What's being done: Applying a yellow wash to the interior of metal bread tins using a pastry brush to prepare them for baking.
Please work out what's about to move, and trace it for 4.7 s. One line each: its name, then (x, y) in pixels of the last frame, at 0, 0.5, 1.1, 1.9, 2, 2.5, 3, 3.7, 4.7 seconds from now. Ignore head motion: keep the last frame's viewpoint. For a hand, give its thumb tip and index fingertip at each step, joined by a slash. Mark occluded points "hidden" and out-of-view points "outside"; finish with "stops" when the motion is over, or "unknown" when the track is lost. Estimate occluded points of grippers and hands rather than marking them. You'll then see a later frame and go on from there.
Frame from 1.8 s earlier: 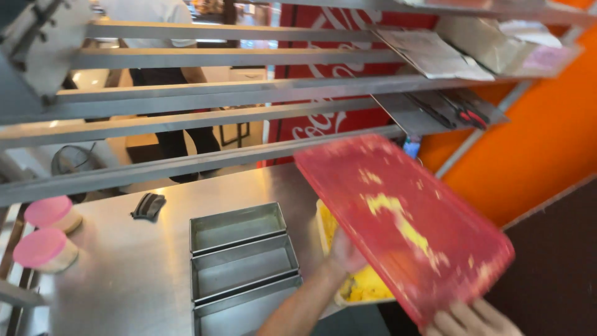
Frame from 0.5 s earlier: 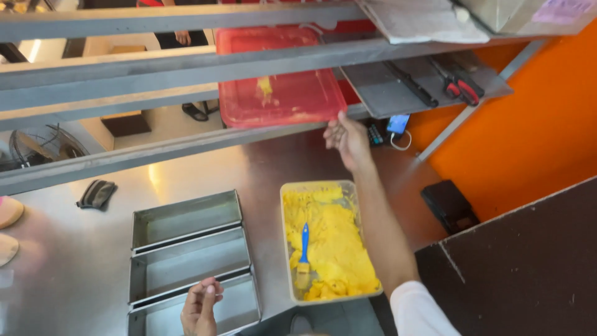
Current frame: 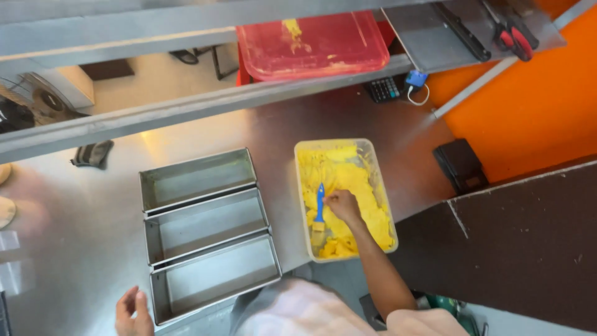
blue-handled pastry brush: (320, 211) (322, 226) (370, 192) (410, 229) (402, 209) (374, 193) (364, 232) (213, 254) (226, 212)
three-compartment metal bread tin: (208, 227) (218, 224) (222, 222) (208, 222) (208, 222) (208, 222) (207, 220) (198, 239) (193, 236)
left hand: (140, 294)/(137, 288) (176, 296)/(166, 293) (182, 268)/(177, 265) (335, 277)/(325, 249) (338, 272)/(329, 251) (154, 227)/(147, 218) (184, 202)/(175, 162) (170, 244)/(127, 224) (165, 237)/(132, 213)
right hand: (324, 198)/(327, 204) (321, 229)/(330, 229) (370, 192)/(371, 192) (403, 223)/(406, 223) (394, 208)/(395, 210) (374, 189)/(378, 199) (362, 234)/(363, 233) (206, 259)/(201, 255) (212, 211)/(203, 208)

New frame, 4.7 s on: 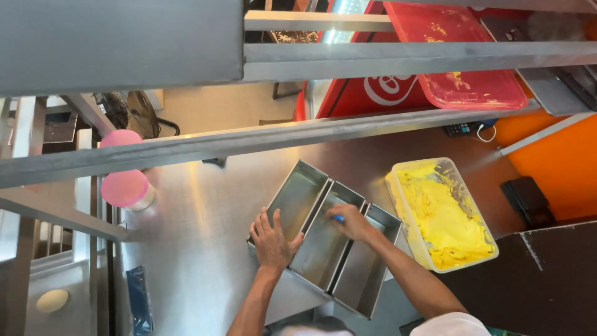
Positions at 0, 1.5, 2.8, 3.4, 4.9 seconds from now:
blue-handled pastry brush: (336, 218) (347, 211) (345, 203) (475, 220) (319, 257)
left hand: (300, 233)/(277, 208) (305, 230)/(284, 211) (306, 229)/(288, 213) (309, 229)/(290, 215) (293, 215)/(285, 213)
right hand: (333, 215)/(328, 211) (352, 211)/(343, 209) (343, 212)/(342, 211) (473, 217)/(468, 218) (318, 258)/(316, 255)

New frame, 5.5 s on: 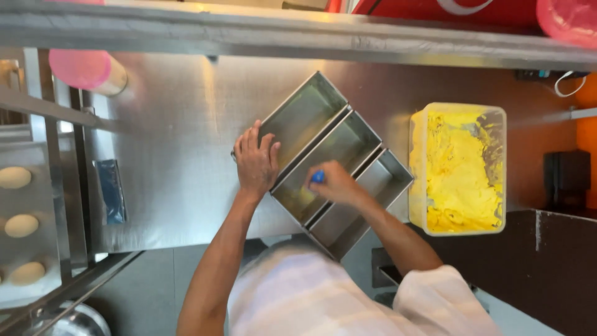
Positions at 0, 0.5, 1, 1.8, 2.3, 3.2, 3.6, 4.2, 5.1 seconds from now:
blue-handled pastry brush: (314, 182) (317, 193) (310, 186) (359, 146) (341, 150) (526, 195) (521, 183) (364, 226) (405, 181)
three-compartment metal bread tin: (326, 168) (328, 172) (328, 176) (325, 180) (324, 175) (331, 170) (421, 218) (371, 224) (399, 238)
left hand: (281, 141)/(274, 138) (280, 142)/(274, 139) (281, 147)/(276, 145) (283, 151)/(276, 149) (296, 164)/(278, 144) (305, 174)/(289, 125) (407, 238)/(400, 176) (387, 245)/(391, 168) (413, 270)/(408, 189)
right hand: (304, 190)/(303, 185) (317, 191)/(314, 189) (310, 185)/(307, 179) (346, 151)/(343, 146) (340, 159)/(337, 151) (508, 194)/(507, 190) (514, 180)/(509, 177) (360, 221)/(357, 215) (387, 192)/(386, 183)

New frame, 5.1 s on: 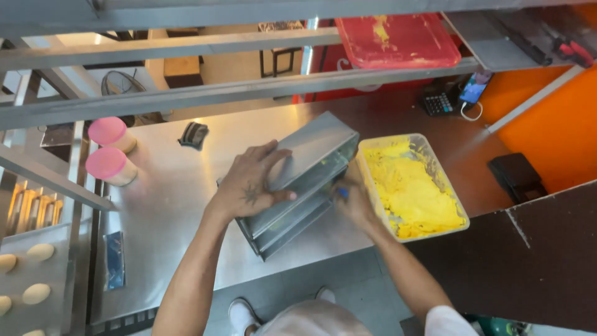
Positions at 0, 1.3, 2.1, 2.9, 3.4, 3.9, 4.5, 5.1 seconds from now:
blue-handled pastry brush: (340, 191) (286, 228) (342, 203) (329, 216) (284, 256) (347, 195) (403, 204) (431, 193)
three-compartment metal bread tin: (291, 185) (271, 187) (279, 192) (301, 192) (289, 206) (276, 213) (292, 194) (300, 179)
left hand: (300, 198)/(291, 157) (285, 196)/(277, 150) (295, 207)/(284, 162) (306, 207)/(296, 165) (304, 212)/(291, 168) (274, 196)/(251, 152) (264, 252)/(220, 209) (302, 195)/(260, 147)
right hand: (330, 205)/(326, 197) (275, 237)/(272, 231) (335, 208)/(330, 203) (321, 225)/(312, 217) (283, 251)/(273, 240) (342, 197)/(337, 192) (395, 202)/(392, 199) (421, 198)/(421, 193)

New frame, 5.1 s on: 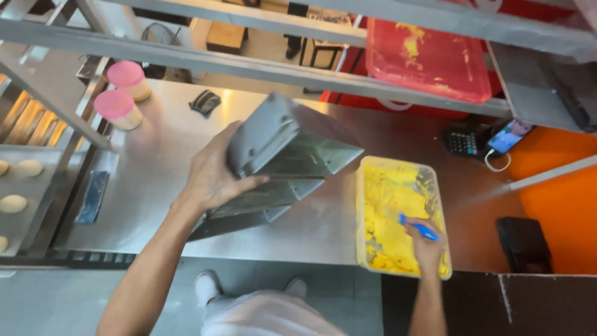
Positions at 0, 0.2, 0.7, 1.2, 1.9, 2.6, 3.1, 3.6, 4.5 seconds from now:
blue-handled pastry brush: (416, 227) (315, 224) (280, 207) (266, 219) (261, 221) (263, 230) (265, 220) (267, 233) (419, 230)
three-compartment metal bread tin: (271, 168) (257, 170) (230, 164) (238, 183) (249, 178) (252, 185) (251, 185) (256, 192) (279, 151)
left hand: (267, 185)/(239, 124) (281, 179)/(268, 123) (262, 179)/(256, 126) (266, 174)/(275, 134) (185, 228)/(178, 178) (190, 228)/(184, 185) (188, 228)/(182, 187) (194, 228)/(186, 201) (274, 159)/(271, 110)
right hand: (405, 228)/(406, 223) (314, 229)/(309, 224) (273, 213)/(272, 202) (257, 219)/(256, 212) (262, 226)/(258, 218) (258, 233)/(257, 228) (257, 220)/(255, 215) (269, 239)/(265, 234) (414, 227)/(416, 227)

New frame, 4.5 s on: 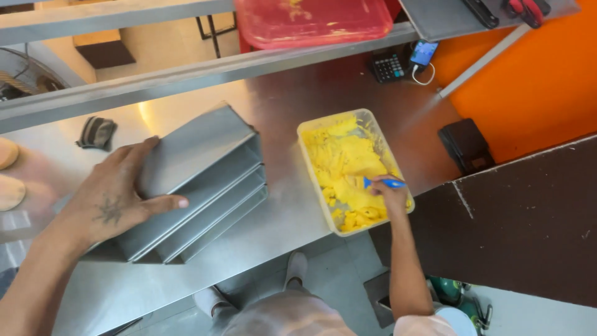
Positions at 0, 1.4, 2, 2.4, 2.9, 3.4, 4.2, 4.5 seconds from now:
blue-handled pastry brush: (377, 183) (244, 216) (202, 238) (231, 214) (222, 236) (273, 195) (249, 176) (220, 195)
three-compartment metal bread tin: (191, 187) (161, 203) (176, 196) (162, 213) (153, 218) (170, 212) (150, 203) (135, 200)
left hand: (187, 202)/(158, 140) (161, 226)/(167, 170) (166, 222)/(170, 163) (163, 231)/(164, 172) (157, 234)/(158, 174) (160, 234)/(160, 172) (141, 202)/(146, 147) (134, 200)/(141, 147)
right hand: (372, 182)/(373, 180) (246, 224)/(234, 220) (199, 238)/(189, 231) (220, 217)/(216, 210) (220, 245)/(209, 241) (274, 199)/(266, 195) (243, 184)/(237, 177) (210, 197)/(206, 190)

